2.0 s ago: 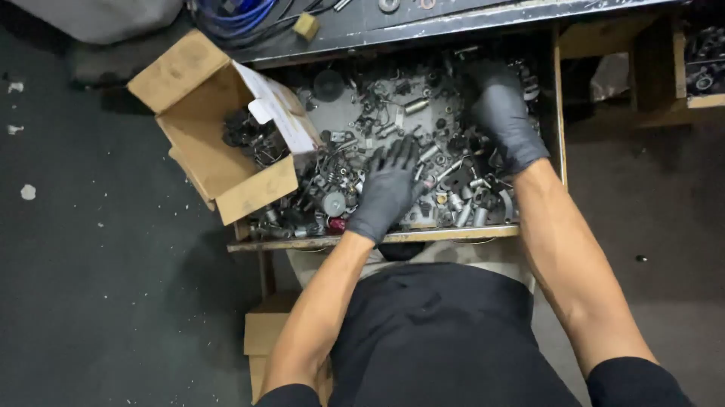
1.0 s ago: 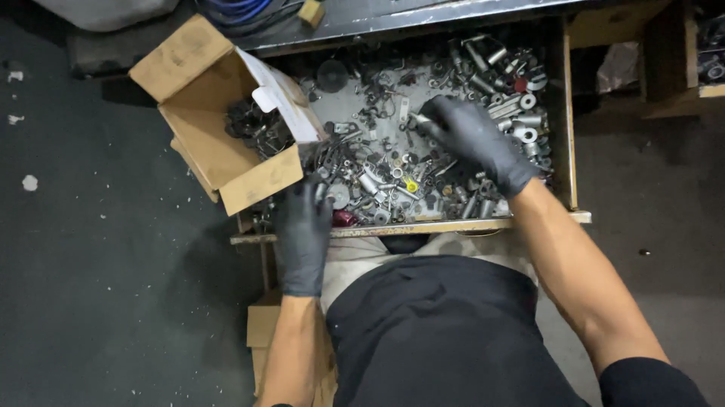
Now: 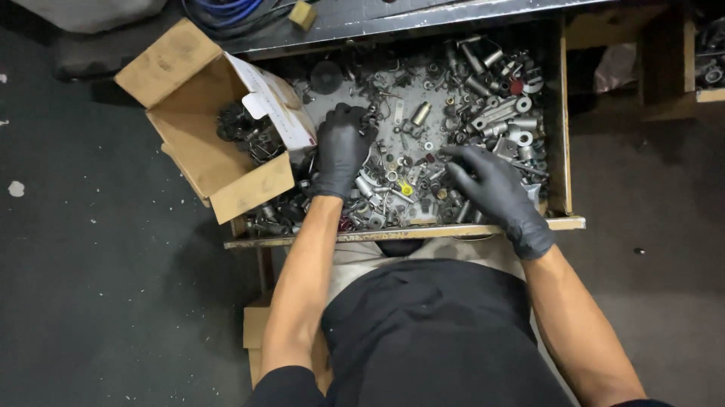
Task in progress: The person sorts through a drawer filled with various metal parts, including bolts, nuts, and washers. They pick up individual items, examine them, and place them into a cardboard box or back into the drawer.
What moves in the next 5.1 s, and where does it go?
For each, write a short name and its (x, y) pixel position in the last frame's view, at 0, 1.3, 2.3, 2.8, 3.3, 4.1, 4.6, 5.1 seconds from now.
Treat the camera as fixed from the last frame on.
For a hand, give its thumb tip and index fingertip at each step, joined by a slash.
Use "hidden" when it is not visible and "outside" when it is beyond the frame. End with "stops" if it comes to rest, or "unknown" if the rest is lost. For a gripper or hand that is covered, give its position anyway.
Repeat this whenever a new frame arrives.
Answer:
thick round metal washer: hidden hidden (449, 165) (477, 174) (486, 122) (445, 188) (451, 188) (458, 188)
left hand: (372, 132)/(365, 118) (276, 152)/(243, 127) (455, 180)/(447, 138) (470, 185)/(469, 166) (480, 134)/(488, 107) (447, 194)/(451, 172) (453, 225)/(460, 201) (463, 199)/(467, 168)
right hand: (446, 170)/(439, 153) (465, 152)/(459, 131) (506, 140)/(514, 112) (598, 85)/(598, 65) unknown

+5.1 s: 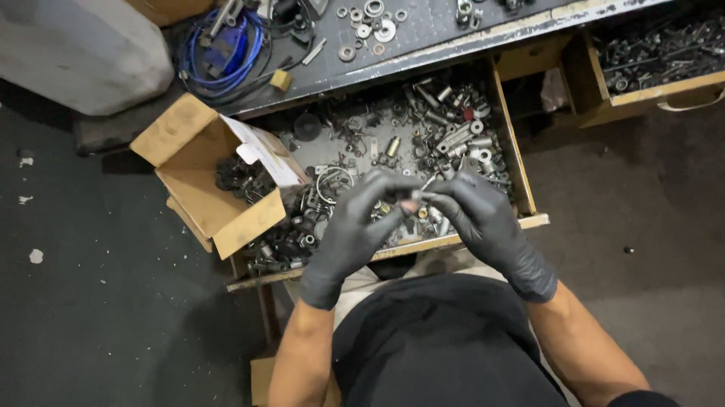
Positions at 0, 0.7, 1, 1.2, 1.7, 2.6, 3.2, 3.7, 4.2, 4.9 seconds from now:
long dark bolt: hidden hidden (461, 199) (464, 196) (474, 190) (524, 63) outside stops
left hand: (420, 203)/(419, 179) (434, 211)/(442, 186) (445, 190)/(435, 189) (447, 185)/(437, 186) (461, 174)/(449, 180) (456, 146)/(459, 130) (530, 138)/(525, 135) (553, 169)/(561, 147) (505, 168)/(506, 150) (429, 184)/(417, 160)
right hand: (427, 196)/(422, 192) (447, 194)/(439, 204) (437, 202)/(441, 190) (451, 187)/(446, 199) (452, 192)/(456, 184) outside (513, 157)/(525, 124) outside outside (563, 85)/(556, 73)

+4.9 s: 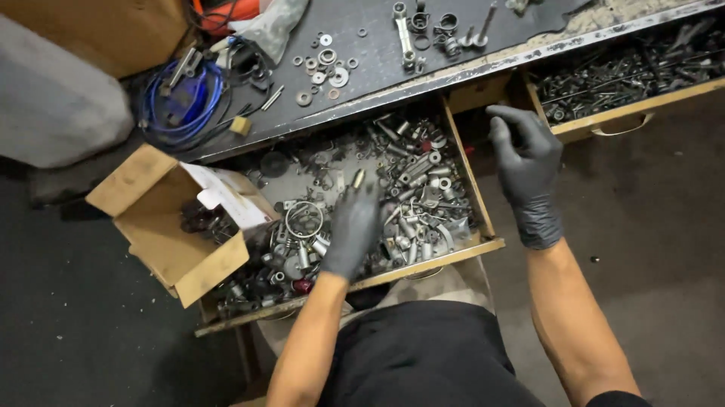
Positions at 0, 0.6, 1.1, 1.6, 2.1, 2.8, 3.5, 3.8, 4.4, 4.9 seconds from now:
left hand: (393, 211)/(380, 189) (386, 181)/(385, 169) (301, 259)/(288, 242) (359, 193)/(359, 174) (301, 259)/(301, 236) (356, 253)/(352, 226) (376, 257)/(370, 245) (362, 266)/(362, 249) (302, 272)/(300, 245) (306, 266)/(294, 243)
right hand: (498, 119)/(490, 109) (469, 147)/(463, 139) (445, 160)/(439, 155) (394, 188)/(389, 175) (391, 169)/(386, 157) (386, 172)/(381, 163) (377, 179)/(384, 178) (369, 203)/(374, 193) (372, 200)/(386, 205) (369, 199)/(372, 196)

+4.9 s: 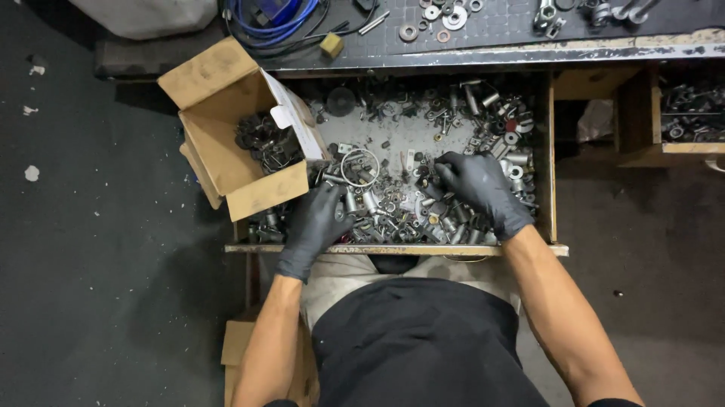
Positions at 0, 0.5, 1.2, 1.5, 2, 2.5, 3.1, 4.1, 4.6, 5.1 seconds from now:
long silver cylindrical spacer: (350, 200) (355, 192) (415, 182) (441, 165) (487, 134) (493, 131) (426, 176) (505, 181) (480, 198) (451, 193)
left hand: (353, 219)/(347, 192) (358, 211)/(346, 181) (411, 197)/(403, 171) (443, 209)/(449, 190) (459, 225)/(463, 227) (457, 202)/(466, 182) (377, 203)/(378, 168) (446, 225)/(453, 211) (406, 199)/(405, 187) (421, 220)/(429, 199)
right hand: (438, 169)/(440, 167) (447, 171)/(451, 170) (423, 210)/(417, 165) (449, 164)/(440, 148) (486, 143)/(480, 119) (482, 143)/(480, 114) (426, 194)/(415, 168) (502, 182)/(492, 166) (479, 209)/(473, 187) (477, 209)/(465, 182)

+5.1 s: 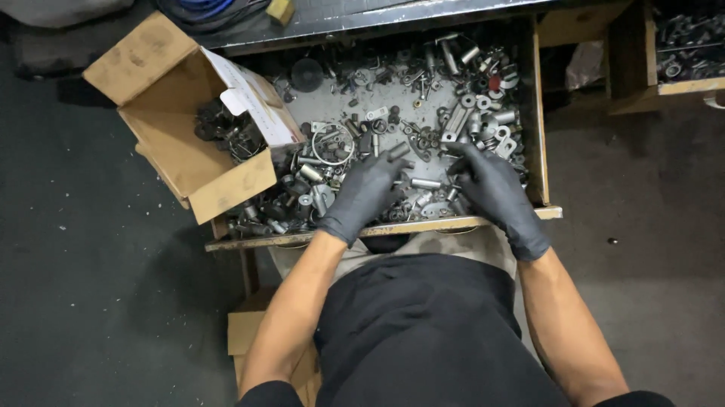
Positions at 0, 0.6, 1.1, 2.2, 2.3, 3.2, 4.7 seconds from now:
long silver cylindrical spacer: (425, 183) (425, 183) (425, 183) (420, 160) (429, 154) stops
left hand: (403, 195)/(409, 172) (346, 172)/(345, 147) (377, 172)/(372, 155) (359, 219)/(352, 217) (355, 217)/(349, 216) (344, 212)/(343, 210) (376, 187)/(374, 170)
right hand: (461, 178)/(446, 150) (456, 182)/(437, 149) (447, 187)/(429, 171) (434, 198)/(424, 196) (445, 198)/(435, 190) (380, 194)/(373, 195) (371, 169)/(376, 173)

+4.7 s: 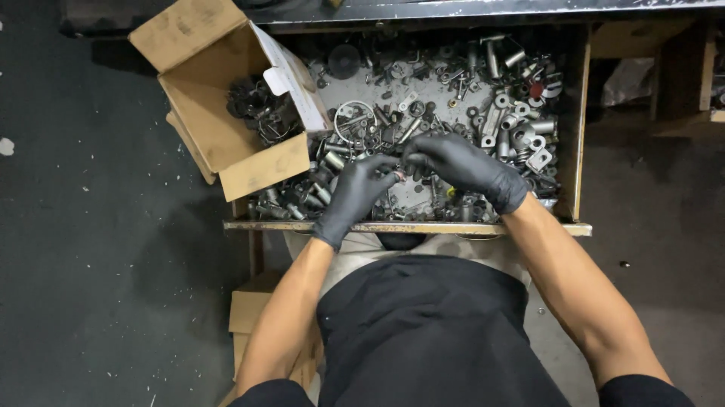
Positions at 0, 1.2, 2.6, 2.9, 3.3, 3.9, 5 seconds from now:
left hand: (404, 182)/(404, 165) (417, 185)/(405, 181) (359, 211)/(362, 190) (360, 210)/(363, 189) (363, 208)/(364, 190) (362, 206)/(365, 189) (362, 185)/(365, 176)
right hand: (405, 164)/(408, 169) (415, 160)/(415, 122) (401, 178)/(383, 170) (386, 171)/(381, 154) (376, 166)/(376, 153) (427, 163)/(420, 146) (419, 141)/(422, 137)

